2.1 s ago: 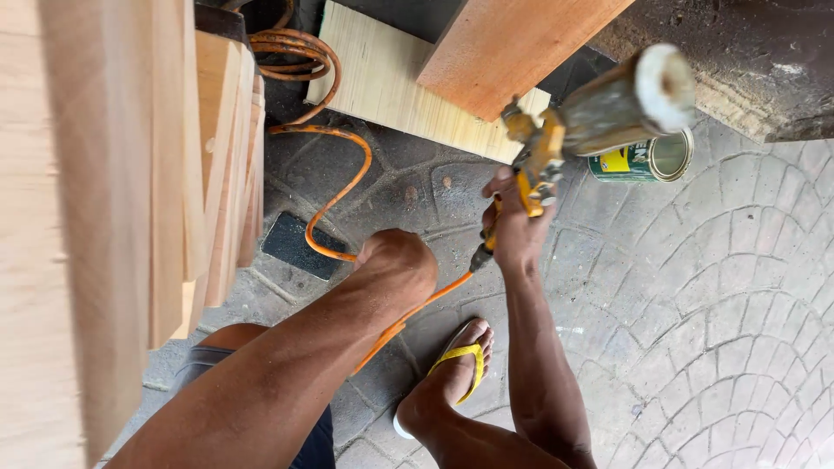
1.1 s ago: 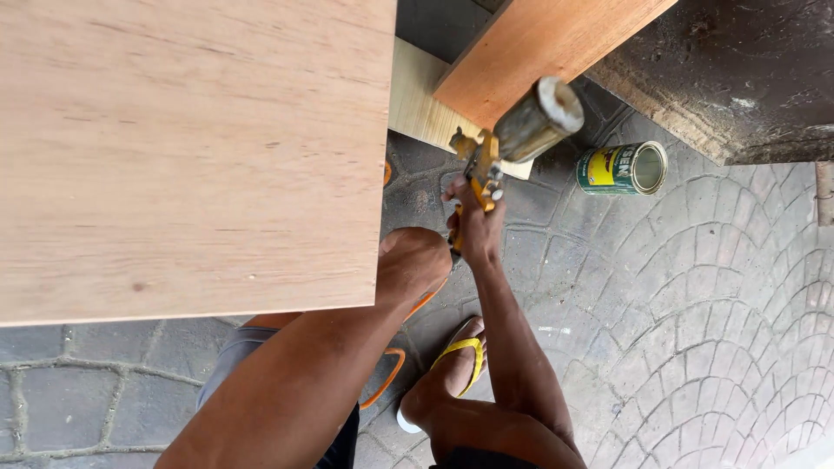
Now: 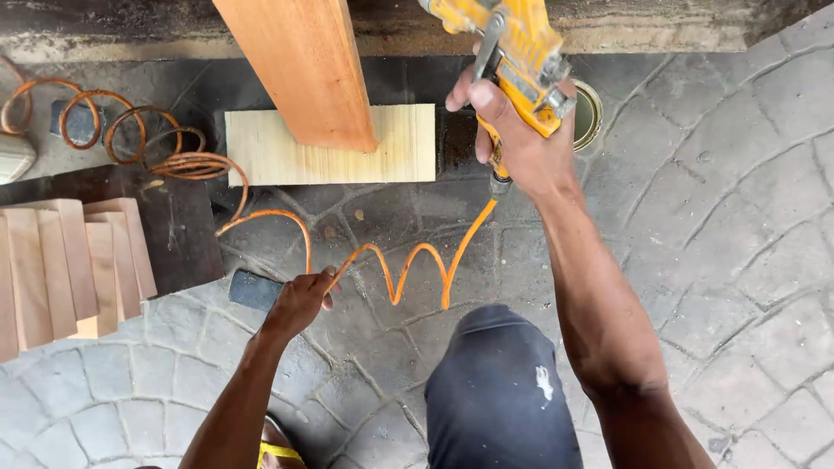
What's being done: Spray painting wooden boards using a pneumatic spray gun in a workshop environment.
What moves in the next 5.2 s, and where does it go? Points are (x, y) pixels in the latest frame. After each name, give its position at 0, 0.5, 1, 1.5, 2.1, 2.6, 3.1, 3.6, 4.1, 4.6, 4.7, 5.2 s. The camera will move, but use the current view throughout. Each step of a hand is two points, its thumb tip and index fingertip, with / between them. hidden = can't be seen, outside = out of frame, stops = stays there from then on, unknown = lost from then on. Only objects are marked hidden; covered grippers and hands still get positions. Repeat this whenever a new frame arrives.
yellow spray gun with metal cup: (524, 33) (456, 173) (522, 207) (512, 120) outside outside (594, 121) (533, 176) (493, 168) (476, 146) (479, 140) (480, 124)
thick orange-tinted wooden board: (302, 65) (302, 65) (302, 65) (325, 48) (288, 76) (284, 80) (301, 78) (300, 110) (296, 102) stops
orange coiled air hose: (302, 228) (304, 226) (235, 242) stops
left hand: (329, 268)/(340, 295) (334, 282)/(326, 271) outside/(211, 13) outside (143, 59)/(172, 22) (130, 77)/(165, 33) (240, 42)/(154, 2) (270, 62)/(177, 3) (252, 38)/outside (250, 40)/outside (244, 40)/outside (244, 40)/outside
right hand: (476, 83)/(474, 58) (447, 207)/(456, 196) (519, 238)/(503, 215) (479, 189)/(476, 169) (197, 10)/outside (354, 16)/(375, 11) (565, 202)/(567, 163) (513, 238)/(503, 228) (474, 211)/(476, 204) (463, 177)/(474, 188) (462, 167)/(506, 164) (463, 158)/(477, 155)

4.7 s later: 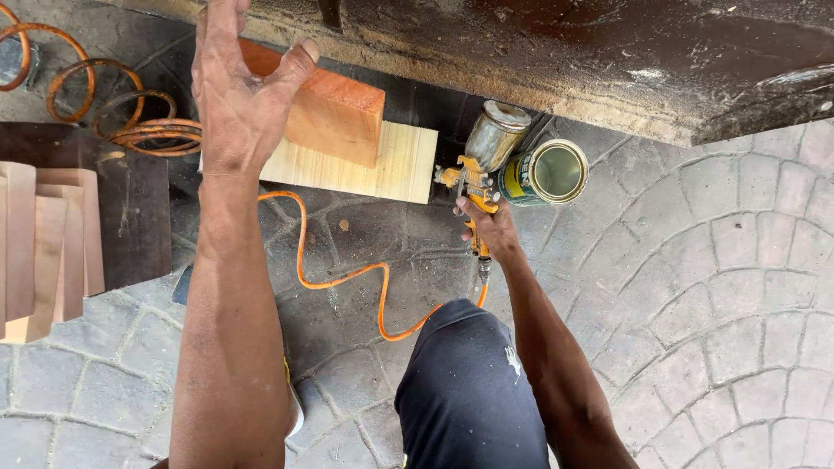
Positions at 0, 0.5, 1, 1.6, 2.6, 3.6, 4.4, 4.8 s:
yellow spray gun with metal cup: (474, 176) (483, 164) (452, 125) (474, 187) (466, 192) stops
thick orange-tinted wooden board: (328, 111) (329, 114) (319, 112) (326, 108) (324, 105) (295, 112) (283, 131) (276, 181)
left hand: (307, 47)/outside (307, 47)/outside (271, 41)/outside (297, 50)/outside (297, 54)/outside (225, 63)/(171, 11) (149, 82)/(130, 47) (139, 190)/(103, 165)
right hand: (459, 199)/(491, 201) (463, 192)/(471, 190) (410, 166)/(413, 143) (452, 222)/(459, 213) (409, 164)/(397, 167) (396, 136)/(388, 150) (391, 145)/(379, 166) (391, 133)/(390, 148)

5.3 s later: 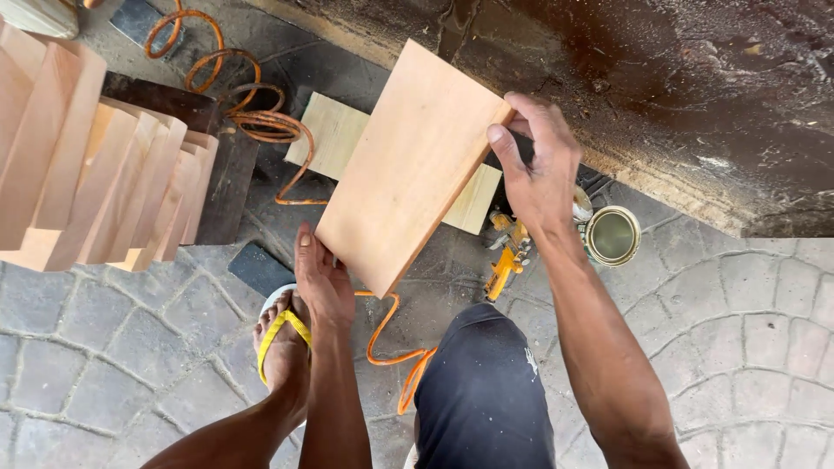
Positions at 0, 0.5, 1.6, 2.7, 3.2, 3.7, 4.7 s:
yellow spray gun with metal cup: (513, 237) (513, 237) (513, 237) (513, 237) (513, 237) (513, 237) (552, 216)
thick orange-tinted wooden board: (410, 167) (516, 179) (520, 156) (385, 98) (398, 89) (415, 75) (415, 75)
left hand: (308, 240)/(305, 224) (390, 189)/(421, 196) (405, 174)/(431, 178) (405, 204)/(418, 201) (414, 196)/(431, 190) (293, 268)/(293, 283) (511, 182)/(519, 168)
right hand: (495, 124)/(507, 97) (640, 180)/(615, 112) (586, 161)/(635, 117) (397, 91)/(399, 24) (431, 44)/outside (526, 298)/(547, 288) (509, 247)/(513, 242)

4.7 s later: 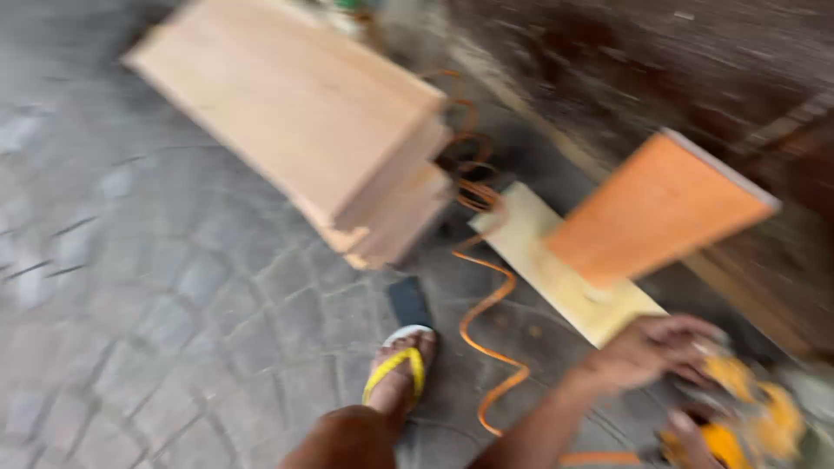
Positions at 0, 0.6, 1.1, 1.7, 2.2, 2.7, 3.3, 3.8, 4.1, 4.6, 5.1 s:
yellow spray gun with metal cup: (756, 410) (732, 382) outside outside outside outside outside outside outside (666, 352) outside
orange coiled air hose: (506, 280) (506, 280) (554, 257) (550, 284) (549, 293) (544, 283) (546, 283) (540, 277) (525, 282) (512, 292) (537, 294)
left hand: (710, 349)/(723, 337) (672, 315)/(681, 309) (660, 294)/(653, 272) (621, 369)/(618, 362) (623, 386)/(630, 384) (601, 358)/(614, 359) (593, 350)/(606, 349) (582, 355)/(590, 349) (550, 349)/(552, 342) (521, 371)/(525, 366) (548, 356)/(554, 351)
right hand: (679, 415)/(684, 411) (658, 406)/(682, 391) (794, 310)/(797, 278) outside outside (806, 232)/(819, 204) (808, 201)/outside outside (804, 343)/(823, 329) (629, 363)/(642, 363) (808, 356)/outside

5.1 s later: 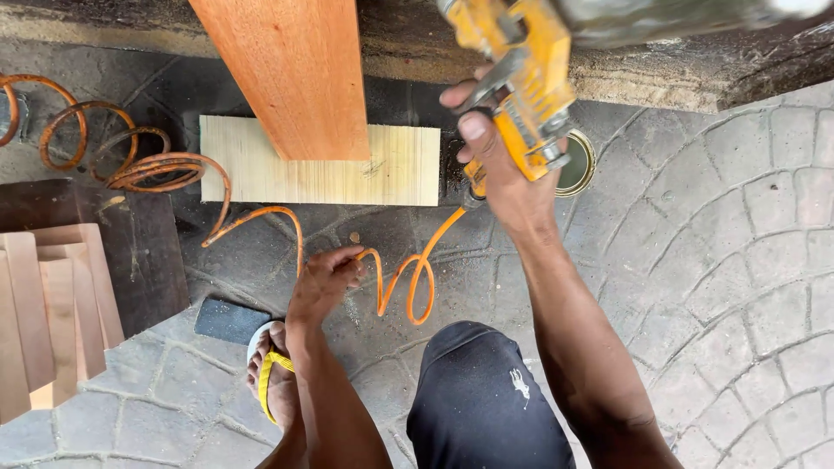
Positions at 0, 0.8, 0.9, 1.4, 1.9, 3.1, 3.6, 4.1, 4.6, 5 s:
yellow spray gun with metal cup: (534, 65) (460, 142) (488, 100) (401, 196) (405, 155) (512, 250) (513, 283) (526, 272) (541, 282) (550, 279)
thick orange-tinted wooden board: (297, 72) (297, 72) (297, 72) (297, 72) (297, 72) (294, 94) (312, 207) (311, 206) (290, 145) (316, 153)
orange coiled air hose: (296, 221) (285, 223) (280, 216) (272, 230) (248, 217) (294, 290) stops
left hand: (355, 262)/(364, 247) (358, 281)/(366, 270) (360, 274)/(367, 263) (348, 293)/(355, 292) (331, 252)/(336, 245) (170, 47)/(125, 15) (234, 276)/(187, 249) (234, 272)/(194, 244) (227, 188)/(179, 168) (309, 203)/(252, 177)
right hand: (464, 118)/(480, 78) (428, 186)/(442, 166) (434, 157)/(448, 142) (391, 230)/(404, 228) (366, 209)/(373, 167) (487, 293)/(488, 263) (511, 305)/(496, 285) (491, 304)/(495, 272) (504, 309)/(504, 281) (516, 311)/(514, 278)

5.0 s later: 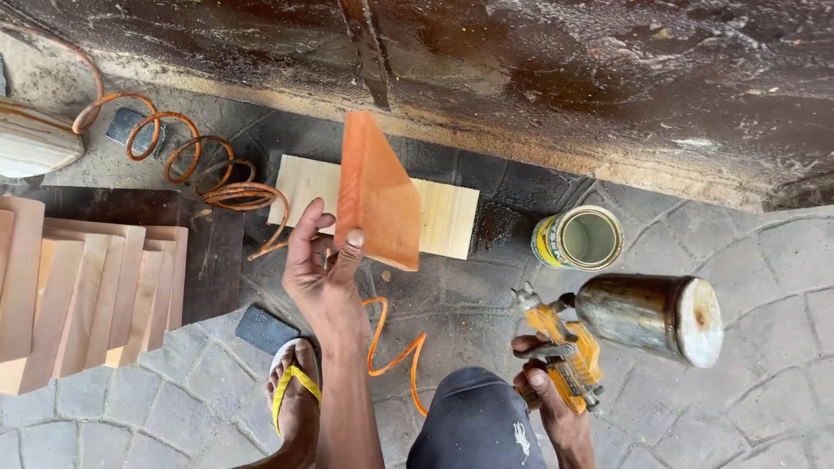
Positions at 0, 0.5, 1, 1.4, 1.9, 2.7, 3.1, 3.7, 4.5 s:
yellow spray gun with metal cup: (573, 345) (599, 358) (581, 273) (573, 263) (614, 205) (650, 240) (691, 214) (553, 265) (531, 280)
thick orange-tinted wooden board: (375, 193) (422, 189) (441, 190) (444, 191) (483, 173) (496, 130) (475, 133) stops
orange coiled air hose: (378, 302) (378, 302) (378, 302) (378, 302) (378, 302) (378, 302) (378, 302) (364, 280) (330, 276)
left hand: (361, 233)/(321, 205) (489, 226)/(387, 199) (478, 227)/(400, 194) (390, 165)/(367, 113) (411, 154)/(373, 116) (437, 52)/(417, 40) (382, 174)/(384, 165) (398, 316)/(394, 302) (391, 325)/(399, 313)
right hand: (534, 370)/(538, 337) (550, 378)/(555, 342) (510, 292)/(528, 245) (506, 281)/(527, 240) (543, 224)/(587, 189) (591, 269)/(609, 242) (622, 246)/(627, 224) (531, 295)/(544, 291) (507, 299)/(519, 301)

